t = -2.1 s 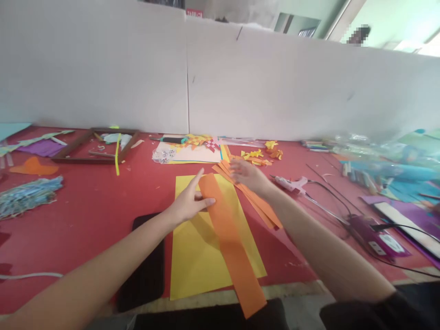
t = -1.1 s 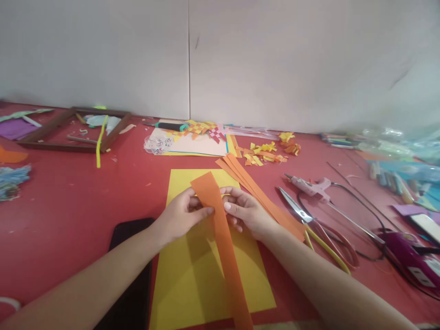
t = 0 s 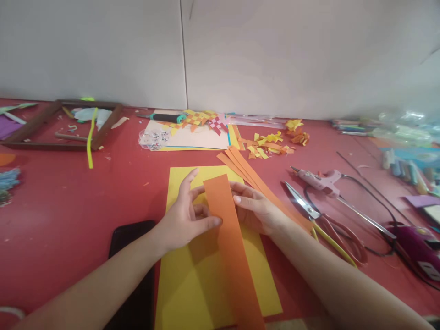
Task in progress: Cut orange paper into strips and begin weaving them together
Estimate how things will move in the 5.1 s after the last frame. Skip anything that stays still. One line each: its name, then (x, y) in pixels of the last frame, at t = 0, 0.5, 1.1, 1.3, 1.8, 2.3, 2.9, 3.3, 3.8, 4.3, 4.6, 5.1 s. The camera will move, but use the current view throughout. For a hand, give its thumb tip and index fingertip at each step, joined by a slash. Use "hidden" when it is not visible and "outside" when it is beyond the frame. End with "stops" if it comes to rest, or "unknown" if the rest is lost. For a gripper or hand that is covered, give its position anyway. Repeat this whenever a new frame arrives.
long creased orange paper strip: (234, 249) (235, 271) (239, 271) (244, 272) (241, 276) (242, 277) (241, 278) (243, 277) (237, 272) (235, 272) (231, 267) (227, 260)
left hand: (223, 219)/(196, 170) (223, 216)/(214, 213) (221, 202)/(216, 210) (219, 202)/(216, 209) (218, 205)/(214, 213) (218, 204)/(214, 214) (218, 203)/(215, 212) (218, 203)/(216, 212) (216, 195)/(210, 202) (215, 193)/(211, 199) (210, 188)/(205, 180) (214, 194)/(214, 194)
right hand: (233, 198)/(219, 185) (229, 203)/(230, 201) (222, 200)/(226, 200) (222, 198)/(225, 198) (220, 204)/(224, 205) (220, 205)/(223, 208) (220, 205)/(223, 207) (221, 205)/(223, 206) (224, 198)/(228, 203) (227, 197)/(233, 203) (224, 199)/(222, 195) (227, 198)/(224, 195)

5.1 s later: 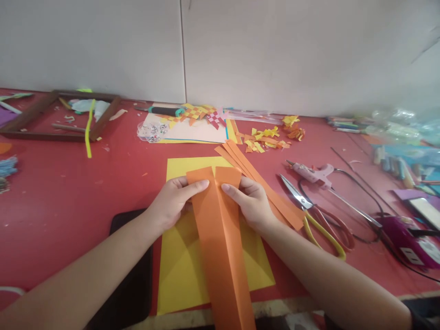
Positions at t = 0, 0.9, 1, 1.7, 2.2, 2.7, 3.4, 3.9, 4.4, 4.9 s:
long creased orange paper strip: (223, 243) (222, 235) (223, 236) (221, 235) (219, 228) (219, 227) (217, 223) (220, 223) (217, 212) (218, 211)
left hand: (211, 181)/(212, 182) (213, 183)/(212, 189) (211, 183)/(210, 189) (216, 190)/(216, 198) (214, 183)/(216, 186) (212, 182)/(216, 183) (210, 178)/(212, 182) (208, 177)/(208, 184) (219, 193)/(218, 194) (215, 188)/(218, 186)
right hand: (224, 185)/(221, 184) (227, 184)/(222, 182) (227, 184)/(223, 182) (229, 178)/(226, 178) (226, 183)/(223, 181) (228, 182)/(226, 182) (228, 183)/(224, 183) (226, 186)/(222, 184) (231, 179)/(226, 182) (226, 187)/(222, 182)

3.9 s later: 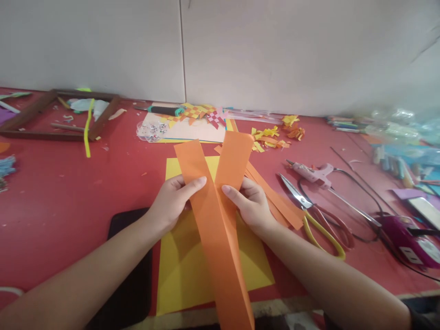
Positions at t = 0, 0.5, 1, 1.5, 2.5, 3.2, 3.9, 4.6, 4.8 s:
long creased orange paper strip: (220, 223) (217, 212) (217, 211) (220, 207) (220, 204) (221, 198) (220, 191) (222, 189) (222, 187)
left hand: (207, 176)/(207, 184) (218, 192)/(217, 193) (215, 187)/(218, 185) (216, 190)/(216, 198) (212, 183)/(216, 185) (220, 198)/(218, 196) (221, 200)/(220, 200) (217, 194)/(218, 199) (220, 198)/(216, 205)

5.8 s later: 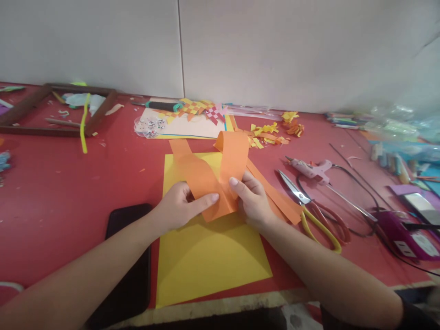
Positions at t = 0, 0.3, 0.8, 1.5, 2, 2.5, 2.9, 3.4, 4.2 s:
long creased orange paper strip: (227, 174) (230, 170) (231, 166) (243, 157) (244, 153) (224, 165) (214, 199) (233, 181) (249, 194)
orange paper strip: hidden hidden hidden (199, 173) (203, 183) stops
yellow paper sheet: (207, 220) (207, 220) (207, 220) (207, 220) (207, 220) (205, 234) stops
left hand: (220, 195)/(220, 197) (219, 193)/(219, 195) (220, 193)/(209, 209) (220, 188)/(213, 205) (222, 198)/(210, 224) (202, 167)/(201, 180) (186, 156)/(180, 156) (188, 162)/(177, 158) (203, 172)/(201, 176)
right hand: (230, 179)/(224, 172) (229, 175)/(223, 171) (234, 172)/(226, 174) (244, 168)/(237, 169) (243, 165)/(238, 171) (227, 177)/(226, 184) (233, 209)/(234, 215) (267, 175)/(275, 183) (221, 195)/(217, 193)

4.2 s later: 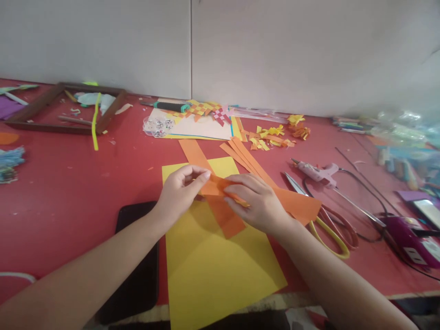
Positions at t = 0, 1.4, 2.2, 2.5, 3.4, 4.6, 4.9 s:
long creased orange paper strip: (258, 194) (269, 173) (298, 172) (296, 171) (294, 171) (291, 157) (297, 151)
left hand: (212, 171)/(209, 175) (219, 179)/(214, 179) (228, 190)/(217, 191) (228, 189)/(217, 192) (215, 176)/(205, 169) (223, 191)/(219, 180) (226, 197)/(223, 183)
right hand: (228, 195)/(224, 193) (223, 197)/(221, 198) (228, 186)/(229, 192) (229, 186)/(229, 191) (243, 171)/(245, 182) (232, 182)/(236, 197) (228, 189)/(227, 194)

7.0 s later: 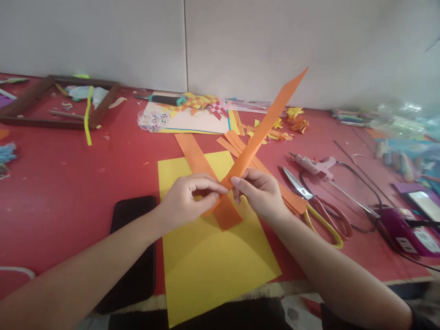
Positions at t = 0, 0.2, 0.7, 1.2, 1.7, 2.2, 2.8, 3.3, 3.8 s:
long creased orange paper strip: (261, 133) (267, 125) (264, 127) (251, 139) (249, 144) (244, 151) (240, 165) (229, 179) (224, 192)
left hand: (217, 193)/(227, 194) (218, 194)/(227, 192) (219, 197)/(229, 194) (222, 204)/(235, 194) (222, 196)/(230, 193) (219, 202)/(234, 196) (221, 209)/(236, 195) (227, 200)/(235, 197) (227, 207)/(234, 202)
right hand: (232, 178)/(235, 189) (230, 178)/(235, 190) (228, 180)/(230, 189) (231, 176)/(238, 188) (230, 177)/(236, 189) (229, 179)/(236, 189) (237, 171)/(245, 182) (228, 177)/(236, 188) (228, 177)/(236, 188)

